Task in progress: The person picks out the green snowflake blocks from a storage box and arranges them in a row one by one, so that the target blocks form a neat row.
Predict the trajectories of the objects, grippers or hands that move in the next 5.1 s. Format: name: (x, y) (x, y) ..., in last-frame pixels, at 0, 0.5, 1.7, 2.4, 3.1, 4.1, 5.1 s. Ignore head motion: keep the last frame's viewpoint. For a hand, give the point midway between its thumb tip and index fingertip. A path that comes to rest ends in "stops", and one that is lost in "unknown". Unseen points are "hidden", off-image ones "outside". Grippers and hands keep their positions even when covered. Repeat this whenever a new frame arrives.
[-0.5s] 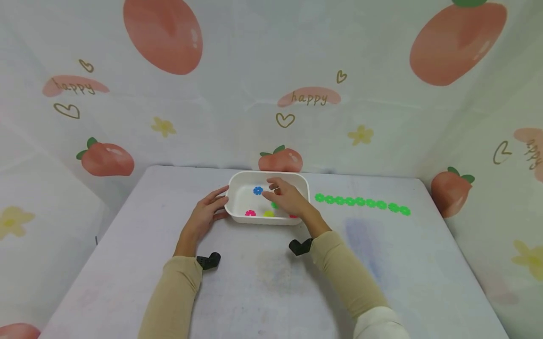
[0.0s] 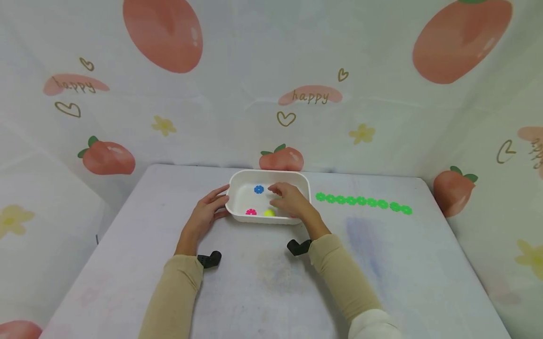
green snowflake block: (276, 203) (276, 202) (274, 201) (275, 189) (287, 186) (321, 193) (369, 196)
right hand: (266, 196) (270, 200) (269, 202) (270, 188) (286, 184) (319, 190) (372, 193)

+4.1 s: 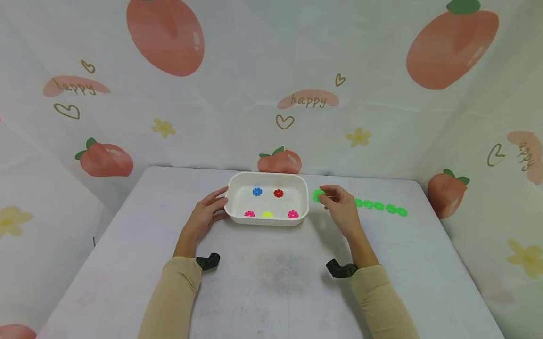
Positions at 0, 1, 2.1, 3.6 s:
green snowflake block: (319, 195) (366, 197) (409, 204) hidden
right hand: (317, 192) (368, 195) (411, 203) (411, 205)

